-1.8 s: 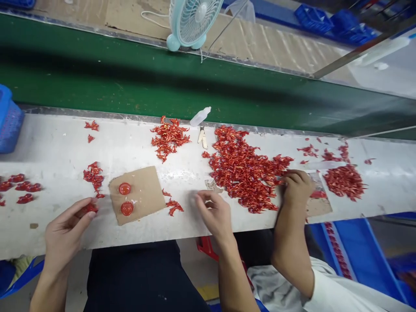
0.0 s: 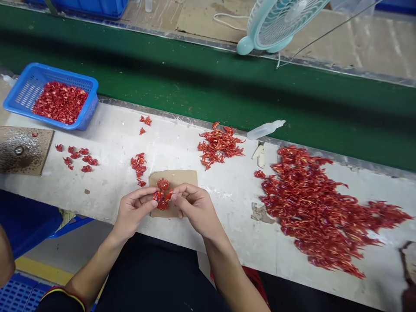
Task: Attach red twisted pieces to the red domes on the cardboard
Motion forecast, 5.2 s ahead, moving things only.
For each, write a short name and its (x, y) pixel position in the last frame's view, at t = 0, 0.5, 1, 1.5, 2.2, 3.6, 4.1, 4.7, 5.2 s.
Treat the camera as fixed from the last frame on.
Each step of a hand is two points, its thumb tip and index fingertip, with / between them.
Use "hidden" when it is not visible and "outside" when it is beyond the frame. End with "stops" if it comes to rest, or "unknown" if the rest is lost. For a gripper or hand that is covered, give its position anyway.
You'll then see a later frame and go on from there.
small red molded piece: (158, 198) (161, 197) (171, 199) (240, 211) hidden hidden hidden hidden hidden
red twisted piece: (169, 197) (164, 199) (173, 197) (244, 211) hidden hidden hidden hidden hidden
small red molded piece: (142, 183) (142, 183) (142, 183) (143, 187) (145, 193) (144, 195) (146, 194) (163, 197) (166, 197)
red twisted piece: hidden hidden hidden hidden hidden (176, 189) (168, 186) (170, 195) (169, 197)
left hand: (157, 202)/(156, 189) (160, 202)/(158, 192) (168, 209)/(170, 197) (144, 186)/(144, 181) (141, 193)/(142, 190) (144, 199)/(144, 190) (146, 199)/(146, 190) (163, 203)/(162, 192) (163, 202)/(163, 193)
right hand: (170, 193)/(172, 198) (167, 195)/(166, 196) (173, 200)/(178, 197) (243, 213)/(254, 216) (303, 241)/(314, 250) (177, 189)/(176, 193) (169, 183)/(171, 188) (171, 194)/(172, 199) (170, 198)/(170, 197)

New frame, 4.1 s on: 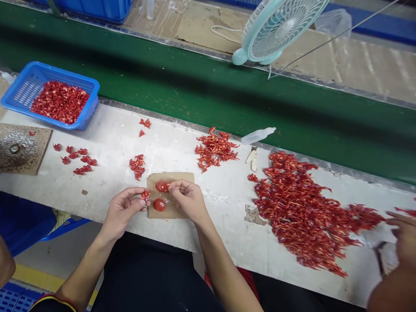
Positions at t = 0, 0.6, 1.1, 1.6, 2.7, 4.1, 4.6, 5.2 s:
small red molded piece: (146, 195) (163, 198) (166, 198) (183, 201) hidden hidden hidden hidden
red twisted piece: (166, 187) (169, 197) (168, 198) (186, 199) hidden hidden hidden hidden
small red molded piece: hidden hidden hidden hidden (127, 181) (143, 203) (142, 201) (153, 198)
red twisted piece: hidden hidden hidden hidden hidden (171, 188) (165, 187) (168, 198)
left hand: (145, 200)/(145, 191) (162, 204)/(161, 193) (162, 203)/(162, 194) (168, 206)/(172, 195) (138, 182)/(133, 178) (144, 203)/(145, 195) (146, 203)/(144, 197) (150, 202)/(151, 191)
right hand: (168, 185)/(169, 190) (170, 195)/(171, 200) (169, 199)/(169, 198) (185, 202)/(193, 201) (276, 224)/(279, 229) (172, 189)/(169, 192) (165, 186)/(167, 190) (170, 194)/(170, 199)

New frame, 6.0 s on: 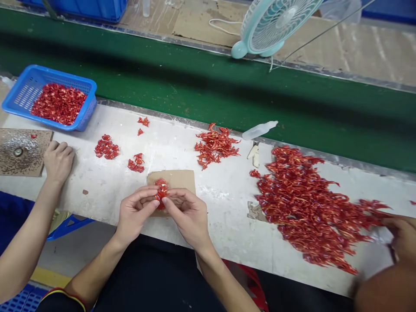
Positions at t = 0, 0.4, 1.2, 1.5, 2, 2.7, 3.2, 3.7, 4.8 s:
small red molded piece: (161, 194) (182, 199) hidden hidden hidden hidden hidden hidden hidden
red twisted piece: (164, 194) (186, 197) hidden hidden hidden hidden hidden hidden hidden
small red molded piece: hidden hidden (137, 166) (132, 172) (147, 190) (146, 191) (151, 191) (159, 196) (195, 201)
red twisted piece: hidden hidden (200, 209) (200, 209) (201, 209) (169, 184) (169, 188) (165, 194) (197, 199)
left hand: (157, 202)/(157, 193) (166, 200)/(170, 190) (137, 170)/(138, 164) (133, 176)/(130, 168) (150, 190)/(147, 186) (144, 196)/(147, 184) (149, 195)/(150, 186) (158, 201)/(159, 190) (144, 173)/(147, 165)
right hand: (164, 198)/(165, 195) (186, 201)/(193, 199) (282, 230)/(286, 234) (278, 225)/(281, 230) (203, 210)/(199, 208) (168, 182)/(169, 187) (168, 184)/(169, 191) (165, 191)/(164, 196) (199, 201)/(208, 203)

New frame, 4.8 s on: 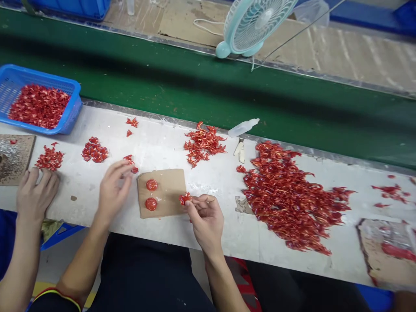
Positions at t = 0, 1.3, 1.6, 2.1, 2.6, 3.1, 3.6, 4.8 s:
small red molded piece: hidden (140, 196) (142, 195) (138, 194) (139, 194) (151, 197) (154, 196) hidden
red twisted piece: hidden (193, 217) (189, 215) (158, 186) (157, 188) (155, 194) (157, 195) hidden
left hand: (133, 176)/(136, 167) (139, 192)/(137, 193) (141, 194)/(142, 193) (136, 198)/(138, 189) (137, 199)/(139, 190) (152, 203)/(150, 193) (153, 203)/(152, 193) (120, 179)/(115, 164)
right hand: (188, 200)/(197, 202) (202, 225)/(197, 218) (190, 219)/(186, 220) (159, 188)/(161, 191) (159, 187)/(162, 191) (155, 193)/(158, 197) (158, 197)/(159, 196) (280, 234)/(287, 235)

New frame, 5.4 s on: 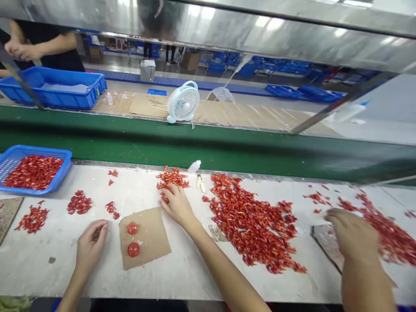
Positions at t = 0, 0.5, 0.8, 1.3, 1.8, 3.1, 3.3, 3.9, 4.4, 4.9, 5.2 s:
bunch of red twisted pieces: (165, 196) (176, 219) (176, 226) (178, 235) (182, 239) (177, 228) stops
bunch of small red molded pieces: (79, 204) (79, 204) (79, 204) (79, 204) (79, 204) (79, 204) (79, 204) (78, 205) (91, 217) (84, 231) (84, 231)
left hand: (106, 226)/(108, 223) (108, 227)/(110, 224) (109, 226)/(110, 223) (108, 226)/(110, 223) (108, 226)/(110, 222) (109, 225)/(111, 222) (109, 225)/(111, 222) (85, 213)/(86, 208) (98, 215)/(100, 208) (111, 209)/(118, 203) (111, 209)/(116, 203)
right hand: (163, 200)/(160, 191) (175, 221)/(173, 212) (180, 231)/(176, 229) (181, 219)/(180, 224) (187, 223)/(183, 220) (177, 247)/(174, 241) (186, 232)/(184, 225) (196, 238)/(196, 236) (204, 244)/(205, 241) (199, 244)/(198, 241) (195, 241)/(193, 238)

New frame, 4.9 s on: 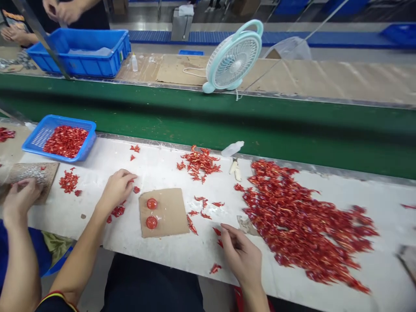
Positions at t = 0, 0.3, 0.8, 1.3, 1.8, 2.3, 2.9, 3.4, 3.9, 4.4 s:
small red molded piece: hidden hidden (132, 206) (131, 204) (130, 209) (133, 210) (147, 210) (148, 213) (149, 212) (169, 215)
red twisted piece: hidden hidden (192, 214) (178, 217) (157, 209) (154, 204) (155, 210) (152, 211) (152, 211) (172, 214)
left hand: (131, 182)/(137, 177) (131, 182)/(136, 178) (133, 212)/(129, 209) (135, 209)/(134, 207) (134, 213)/(133, 204) (135, 215)/(134, 206) (146, 216)/(149, 206) (149, 219)/(149, 211) (149, 218)/(149, 211) (161, 220)/(165, 210)
right hand: (222, 230)/(221, 226) (218, 226)/(215, 223) (198, 218)/(198, 219) (178, 216)/(179, 220) (157, 207)/(160, 212) (153, 203)/(157, 208) (156, 208)/(159, 215) (152, 210)/(155, 214) (150, 215)/(153, 213) (171, 218)/(176, 215)

